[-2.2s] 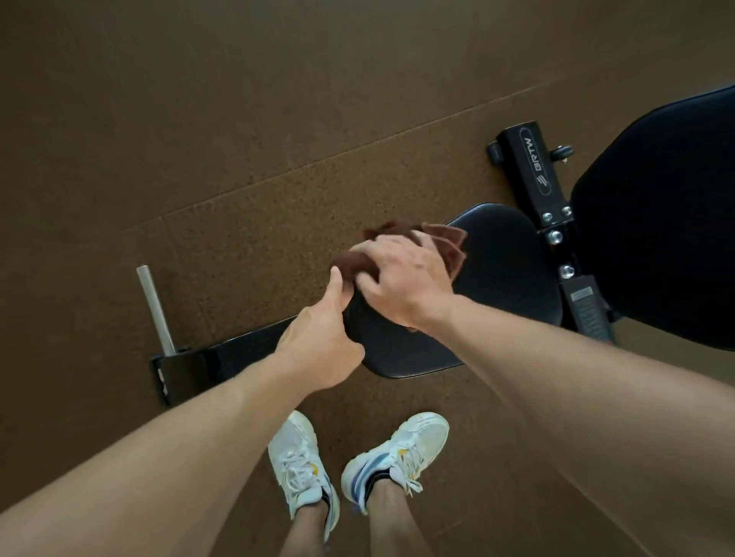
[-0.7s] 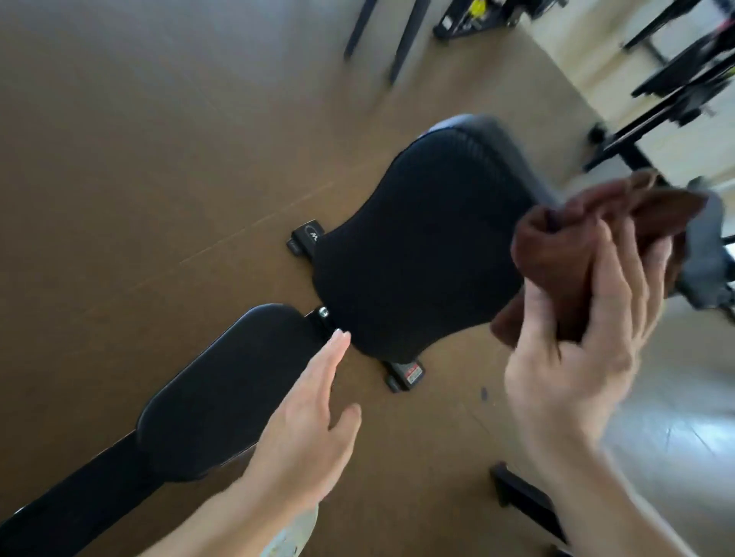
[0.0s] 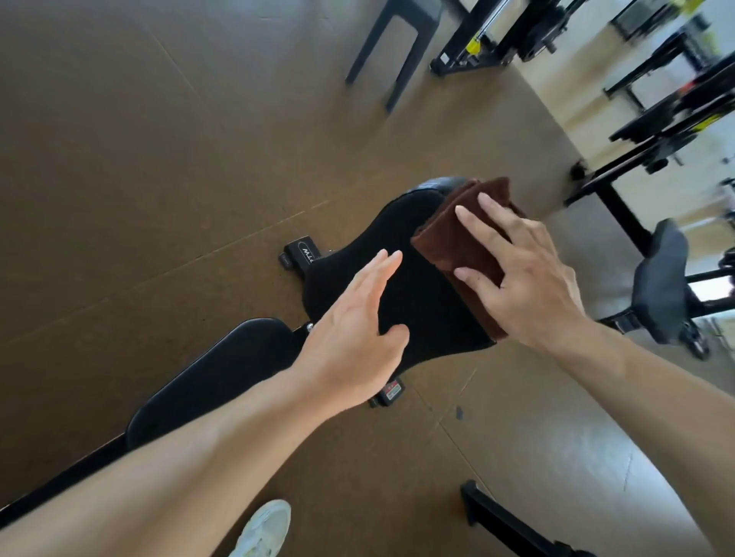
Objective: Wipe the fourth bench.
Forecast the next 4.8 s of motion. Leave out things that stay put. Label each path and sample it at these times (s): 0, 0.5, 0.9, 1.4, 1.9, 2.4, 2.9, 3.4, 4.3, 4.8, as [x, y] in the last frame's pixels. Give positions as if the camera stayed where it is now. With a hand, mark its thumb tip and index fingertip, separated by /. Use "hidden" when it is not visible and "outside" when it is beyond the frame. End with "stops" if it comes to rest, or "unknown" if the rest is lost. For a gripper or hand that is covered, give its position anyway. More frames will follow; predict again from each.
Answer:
brown towel: [471, 247] [424, 209] [373, 342] [327, 315] [429, 297] [436, 227] [340, 255] [418, 322] [413, 362] [438, 326]
left hand: [403, 322]/[399, 245] [377, 331]/[358, 271] [305, 364]/[277, 313] [283, 363]/[258, 322] [327, 333]/[312, 283] [380, 269]/[368, 206] [274, 319]/[259, 267] [392, 323]/[394, 253] [538, 264]/[519, 246] [536, 256]/[514, 247]
right hand: [458, 268]/[462, 205] [385, 217]/[402, 193] [373, 380]/[352, 359] [324, 351]/[314, 337] [420, 343]/[402, 321] [408, 211]/[412, 178] [308, 269]/[311, 262] [403, 361]/[380, 327] [443, 367]/[415, 362] unknown

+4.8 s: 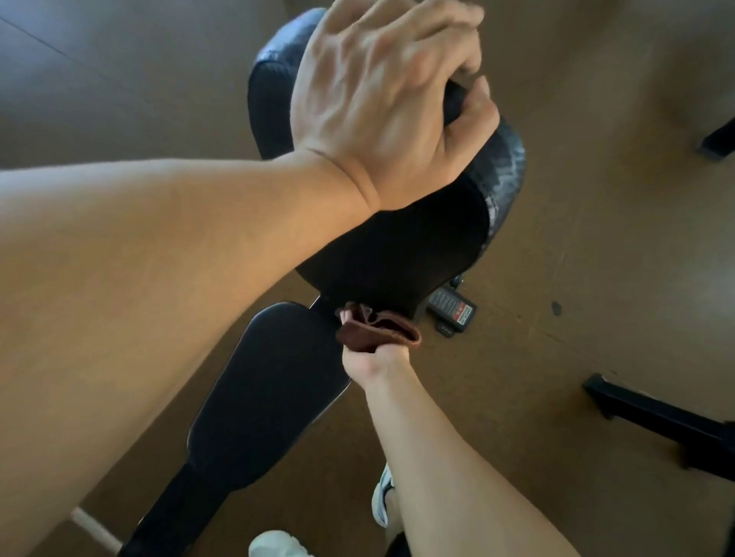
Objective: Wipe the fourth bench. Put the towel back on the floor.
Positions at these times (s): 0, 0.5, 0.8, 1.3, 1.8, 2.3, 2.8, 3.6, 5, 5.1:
brown towel: [400, 259] [317, 133] [311, 270] [396, 327] outside hidden hidden hidden hidden hidden
left hand: [481, 76]/[457, 81] [248, 217]/[200, 150] [272, 310]/[233, 260] [288, 471]/[249, 427] outside unknown

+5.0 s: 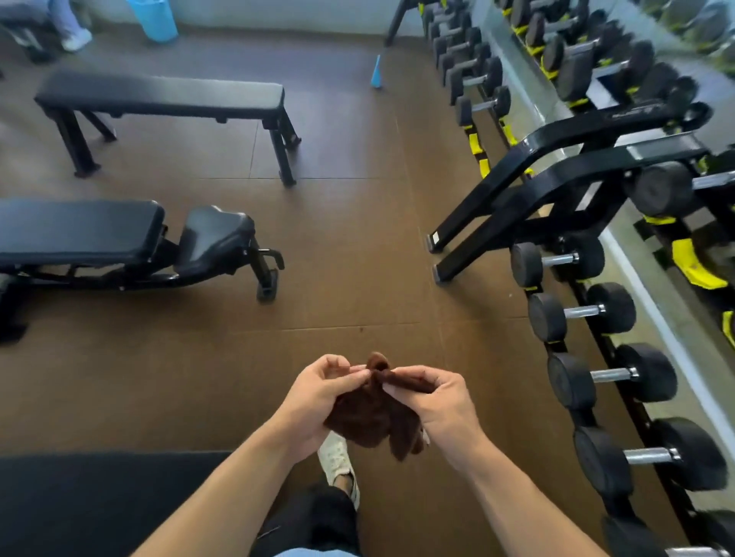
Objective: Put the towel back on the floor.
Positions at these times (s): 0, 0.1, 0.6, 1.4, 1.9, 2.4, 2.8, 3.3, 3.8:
brown towel: [377, 408] [368, 347] [373, 181] [398, 57] outside outside outside outside [390, 17]
left hand: [369, 372]/[358, 373] [357, 330]/[346, 316] [372, 162]/[376, 134] [371, 67]/[376, 66] outside outside outside outside [376, 16]/[377, 12]
right hand: [384, 387]/[386, 377] [385, 342]/[375, 328] [377, 158]/[383, 151] [397, 40]/[406, 35] outside outside outside outside [405, 17]/[403, 22]

